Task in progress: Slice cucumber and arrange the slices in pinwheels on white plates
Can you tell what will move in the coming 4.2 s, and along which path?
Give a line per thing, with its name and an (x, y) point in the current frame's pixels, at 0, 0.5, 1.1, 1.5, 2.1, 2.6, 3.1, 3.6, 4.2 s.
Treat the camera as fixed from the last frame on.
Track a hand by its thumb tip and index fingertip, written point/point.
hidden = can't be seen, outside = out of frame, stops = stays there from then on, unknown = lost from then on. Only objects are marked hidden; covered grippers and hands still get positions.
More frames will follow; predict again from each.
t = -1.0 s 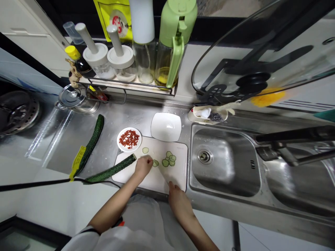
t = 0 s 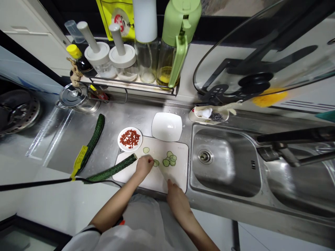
cucumber slice: hidden hidden (166, 163) (166, 163) (163, 162) (156, 162) stops
left hand: (152, 161)/(153, 162) (150, 158)/(151, 159) (152, 154)/(155, 150) (163, 162)/(165, 161) (159, 161)/(162, 161) (153, 160)/(156, 160) (151, 160)/(154, 161) stops
right hand: (175, 190)/(169, 183) (180, 198)/(173, 190) (180, 197)/(173, 188) (180, 197)/(174, 188) (181, 197)/(174, 188) (180, 195)/(174, 190) (175, 189)/(171, 186) (173, 187)/(168, 184) (173, 188)/(167, 182)

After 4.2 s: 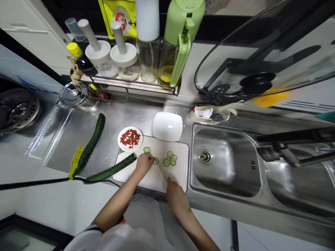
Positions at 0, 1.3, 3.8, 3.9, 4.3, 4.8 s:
cucumber slice: hidden (167, 162) (158, 160) (157, 161) (157, 163) (157, 164)
left hand: (152, 159)/(154, 160) (153, 154)/(154, 153) (156, 159)/(158, 157) (156, 159)/(157, 157) (153, 164)/(155, 164) (153, 163)/(155, 162)
right hand: (174, 188)/(168, 181) (178, 195)/(172, 187) unknown

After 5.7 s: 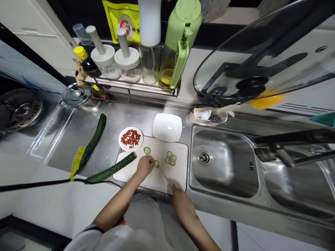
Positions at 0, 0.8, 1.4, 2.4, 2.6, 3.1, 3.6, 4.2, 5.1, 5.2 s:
cucumber slice: (157, 164) (148, 150) hidden hidden hidden hidden hidden hidden hidden hidden
cucumber slice: hidden hidden hidden (159, 164) (159, 163) (159, 163) (159, 163) (158, 161) (147, 150) (147, 150)
left hand: (153, 162)/(155, 163) (146, 151)/(147, 148) (170, 158)/(171, 156) (157, 162)/(158, 161) (156, 162)/(159, 161) (155, 161)/(157, 161) (155, 161)/(157, 161) (154, 160)/(156, 160) (157, 155)/(160, 152) (163, 158)/(166, 156)
right hand: (180, 194)/(173, 187) (180, 196)/(173, 187) (181, 195)/(174, 186) (185, 197)/(178, 194) (183, 194)/(177, 191) (179, 191)/(173, 186) (179, 188)/(172, 184) (183, 195)/(176, 190) stops

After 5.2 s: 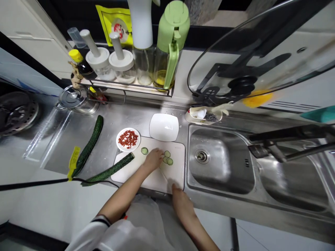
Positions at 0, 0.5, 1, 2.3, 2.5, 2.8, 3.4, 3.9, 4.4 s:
cucumber slice: hidden hidden (167, 159) (156, 162) (156, 162) (157, 163) (156, 163) (147, 152) (145, 151)
left hand: (161, 157)/(163, 155) (167, 159)/(169, 159) (168, 161)/(169, 161) (153, 161)/(155, 161) (153, 161)/(155, 160) (152, 161)/(154, 160) (153, 161)/(155, 161) (146, 153)/(146, 153) (143, 151)/(144, 149)
right hand: (180, 193)/(173, 188) (180, 193)/(174, 187) (180, 193)/(174, 186) (178, 188)/(172, 184) (178, 187)/(171, 183) (178, 186)/(172, 182) (180, 188)/(174, 185) (184, 194)/(177, 192) (183, 196)/(176, 193)

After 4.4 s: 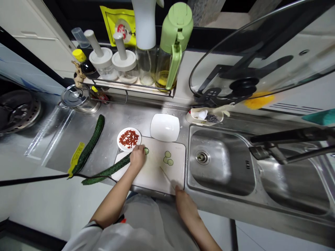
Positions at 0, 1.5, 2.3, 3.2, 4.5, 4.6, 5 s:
kitchen knife: (169, 180) (169, 179) (165, 173) (164, 172) (165, 177) stops
cucumber slice: (170, 162) (163, 162) (155, 161) (155, 161) (146, 151) stops
left hand: (143, 150)/(144, 148) (162, 162)/(163, 161) (152, 160)/(154, 161) (152, 160)/(154, 160) (143, 152)/(144, 152) (143, 152)/(144, 150) (160, 153)/(161, 149)
right hand: (183, 196)/(176, 193) (182, 193)/(176, 190) (176, 189)/(170, 181) (173, 188)/(167, 179) (176, 194)/(170, 185) stops

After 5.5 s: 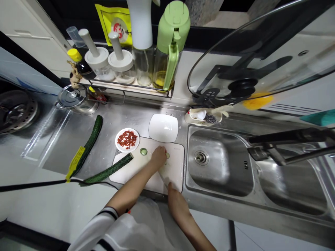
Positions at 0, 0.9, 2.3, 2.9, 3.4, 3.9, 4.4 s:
kitchen knife: (165, 180) (166, 179) (161, 175) (164, 179) (167, 175) (180, 167) (179, 165)
cucumber slice: (167, 155) (152, 163) (152, 163) (152, 163) (144, 152) stops
thin cucumber scrap: (164, 161) (164, 161) (164, 161) (164, 161) (164, 161) (176, 153) (177, 153)
left hand: (164, 154)/(166, 153) (149, 162)/(151, 162) (148, 162)/(150, 161) (149, 162)/(151, 162) (140, 152)/(142, 152) stops
right hand: (175, 194)/(169, 187) (180, 196)/(172, 190) (171, 187)/(165, 181) (177, 195)/(170, 188) (180, 192)/(174, 185) (188, 182)/(185, 181) (185, 180)/(185, 172)

